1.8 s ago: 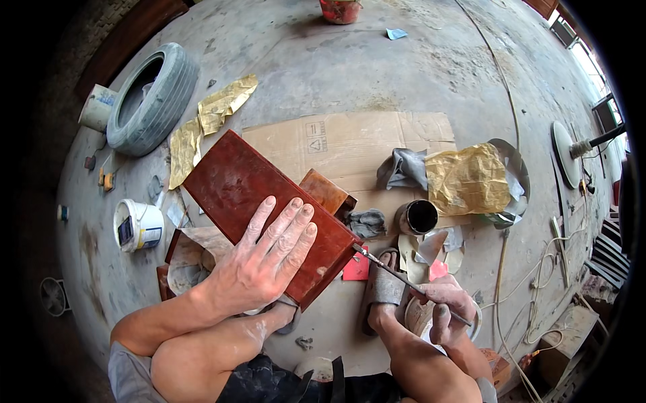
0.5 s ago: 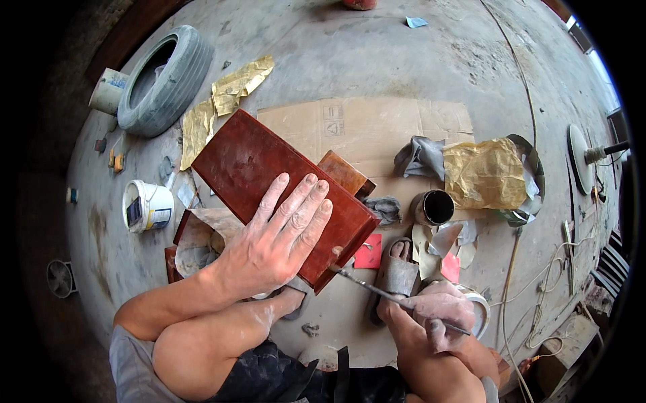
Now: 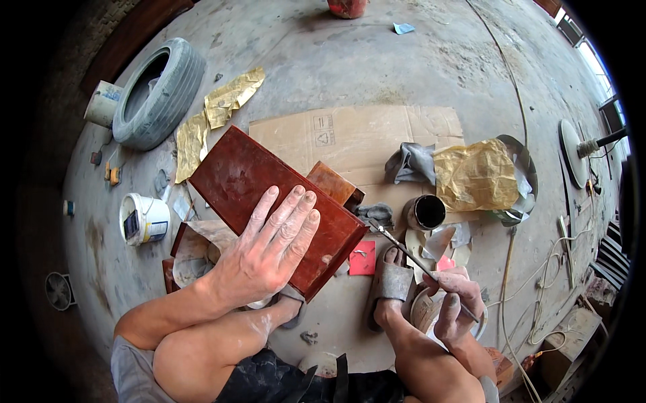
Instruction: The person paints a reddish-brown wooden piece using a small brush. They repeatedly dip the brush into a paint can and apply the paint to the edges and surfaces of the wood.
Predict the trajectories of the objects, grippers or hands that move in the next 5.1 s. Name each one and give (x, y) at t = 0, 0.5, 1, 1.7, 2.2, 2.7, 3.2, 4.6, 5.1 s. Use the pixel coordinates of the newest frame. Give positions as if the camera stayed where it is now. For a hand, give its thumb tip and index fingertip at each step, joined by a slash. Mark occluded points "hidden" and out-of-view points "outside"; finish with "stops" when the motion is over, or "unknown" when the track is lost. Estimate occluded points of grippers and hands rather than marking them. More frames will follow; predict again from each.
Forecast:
reddish-brown wooden panel with end lip: (275, 209) (275, 208) (275, 210) (275, 211) (275, 212) (256, 242) (254, 269) (269, 286) (271, 282)
small thin paintbrush: (422, 269) (399, 289) (379, 317) (376, 314) (391, 284) (441, 248) (405, 280) (477, 240) (435, 217)
right hand: (448, 297)/(441, 281) (427, 309)/(421, 299) (410, 327)/(401, 323) (409, 322)/(401, 317) (419, 302)/(410, 293) (473, 267)/(458, 256) (448, 287)/(432, 280) (487, 244)/(483, 240) (435, 217)/(437, 214)

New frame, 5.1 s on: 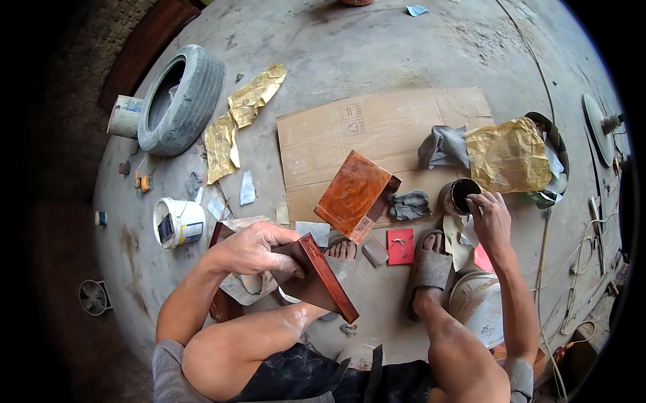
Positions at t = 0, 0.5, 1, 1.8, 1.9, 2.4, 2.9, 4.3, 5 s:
reddish-brown wooden panel with end lip: (311, 277) (307, 278) (302, 287) (302, 293) (302, 294) (303, 297) (304, 297) (298, 288) (299, 291)
small thin paintbrush: (471, 203) (483, 198) (507, 217) (484, 259) (456, 273) (443, 277) (442, 278) (431, 308) (432, 286)
left hand: (294, 273)/(312, 257) (291, 269)/(310, 257) (315, 280)/(318, 263) (347, 283)/(353, 269) (347, 285)/(351, 271) (347, 287)/(353, 274) (347, 286)/(354, 272) (334, 275)/(344, 255) (335, 278)/(344, 259)
right hand: (472, 202)/(472, 199) (485, 195)/(485, 197) (514, 216)/(507, 218) (509, 253)/(499, 255) (490, 263)/(479, 265) (474, 274)/(461, 274) (471, 276)/(462, 274) (461, 296)/(449, 302) (462, 280)/(451, 283)

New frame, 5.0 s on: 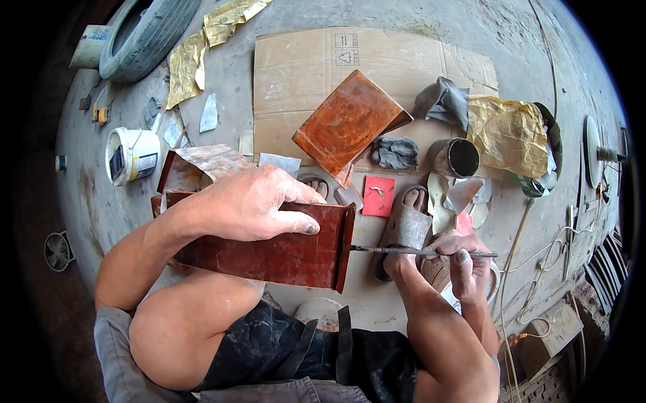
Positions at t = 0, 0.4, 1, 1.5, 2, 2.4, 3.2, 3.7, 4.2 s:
reddish-brown wooden panel with end lip: (262, 242) (263, 243) (264, 246) (261, 240) (252, 235) (240, 243) (251, 252) (270, 240) (279, 243)
small thin paintbrush: (422, 252) (425, 237) (426, 229) (413, 268) (410, 270) (391, 265) (435, 225) (454, 212) (438, 230)
left hand: (309, 229)/(322, 204) (310, 233)/(322, 210) (311, 234)/(322, 211) (305, 224)/(315, 197) (279, 216)/(291, 198) (241, 217)/(248, 211) (243, 225)/(250, 225) (260, 215)/(268, 213) (268, 221)/(274, 219)
right hand: (458, 252)/(444, 252) (462, 240)/(446, 238) (467, 232)/(450, 229) (448, 262)/(434, 265) (450, 261)/(433, 265) (442, 248)/(420, 253) (484, 220)/(468, 220) (492, 215)/(482, 214) (482, 223)/(468, 224)

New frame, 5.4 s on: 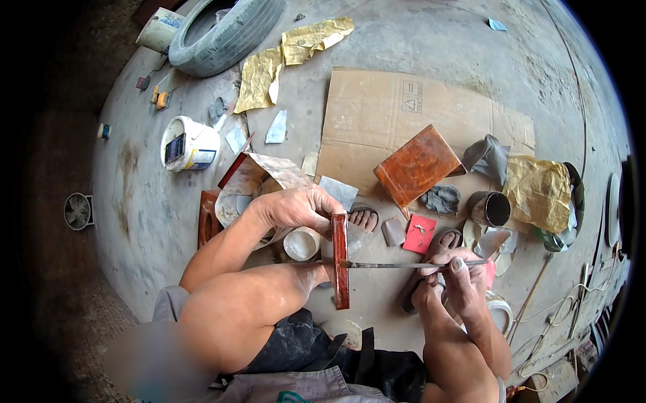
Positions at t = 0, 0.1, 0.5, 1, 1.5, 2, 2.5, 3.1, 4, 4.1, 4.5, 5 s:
reddish-brown wooden panel with end lip: (338, 260) (339, 260) (337, 261) (336, 261) (301, 198) (289, 103) (290, 115) (291, 114) (279, 138) (281, 140) (282, 144) (283, 147)
small thin paintbrush: (414, 265) (416, 271) (416, 271) (418, 276) (441, 272) (444, 258) (445, 258) (444, 256) (437, 256) stops
left hand: (334, 238)/(341, 237) (334, 238)/(341, 237) (333, 237)/(340, 237) (334, 238)/(338, 238) (287, 184)/(300, 180) (258, 86)/(262, 79) (262, 93)/(264, 92) (266, 111)/(265, 111) (248, 144)/(257, 133) (248, 146)/(257, 134) (250, 154)/(259, 141) (248, 155)/(259, 143)
right hand: (457, 259)/(436, 261) (459, 262)/(437, 265) (456, 262)/(435, 266) (456, 264)/(438, 271) (477, 260)/(463, 266) (482, 255)/(468, 257) (479, 254)/(467, 256) (476, 253)/(463, 254) (471, 252)/(458, 253) stops

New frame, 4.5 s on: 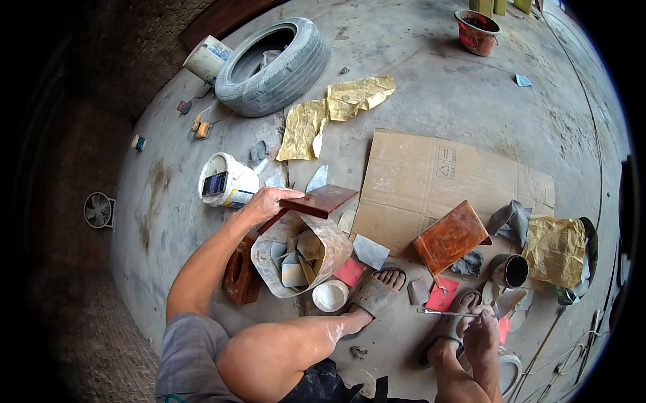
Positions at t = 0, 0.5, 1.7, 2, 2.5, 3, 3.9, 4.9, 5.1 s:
small thin paintbrush: (456, 313) (456, 313) (460, 310) (459, 310) (461, 317) (485, 275) (514, 197) (518, 283) (519, 281)
reddish-brown wooden panel with end lip: (273, 221) (273, 221) (273, 221) (267, 221) (209, 223) (380, 255) (384, 251) (451, 268) (441, 254)
orange-brown wooden box with carved side: (451, 238) (451, 238) (451, 238) (451, 238) (451, 238) (451, 238) (481, 187) stops
left hand: (291, 206)/(301, 194) (289, 206)/(301, 196) (256, 233)/(264, 212) (264, 226)/(270, 208) (194, 231)/(194, 230) (305, 233)/(305, 211) (371, 235)/(374, 222) (411, 287)/(445, 274) (410, 283)/(439, 270)
right hand: (487, 312)/(476, 313) (486, 311)/(475, 313) (489, 306)/(479, 308) (488, 307)/(478, 309) (499, 306)/(486, 310) (481, 256)/(490, 238) (511, 198)/(513, 199) (516, 282)/(518, 280) (515, 279)/(517, 279)

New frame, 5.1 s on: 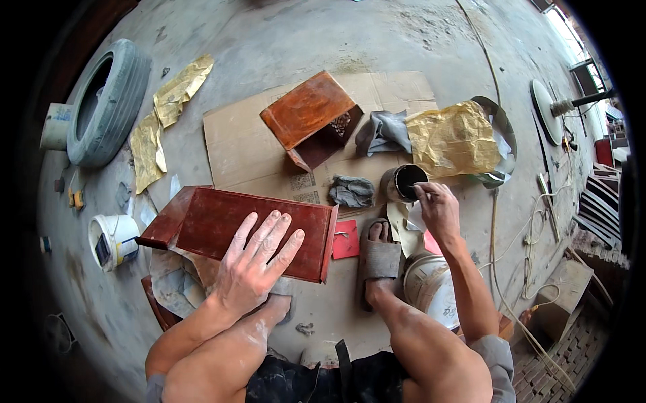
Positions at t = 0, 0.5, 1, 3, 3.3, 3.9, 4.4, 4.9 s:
small thin paintbrush: (424, 189) (441, 196) (452, 212) (392, 238) (385, 249) (376, 274) (376, 265) (386, 229)
reddish-brown wooden panel with end lip: (257, 233) (252, 233) (249, 232) (247, 234) (244, 234) (238, 233) stops
left hand: (279, 259)/(302, 232) (278, 261)/(299, 235) (274, 261)/(295, 235) (275, 269)/(291, 241) unknown
right hand: (418, 190)/(420, 188) (447, 194)/(440, 194) (466, 212)/(457, 209) (416, 249)/(399, 240) (411, 259)/(394, 252) (400, 277)/(383, 273) (400, 271)/(384, 268) (409, 242)/(392, 230)

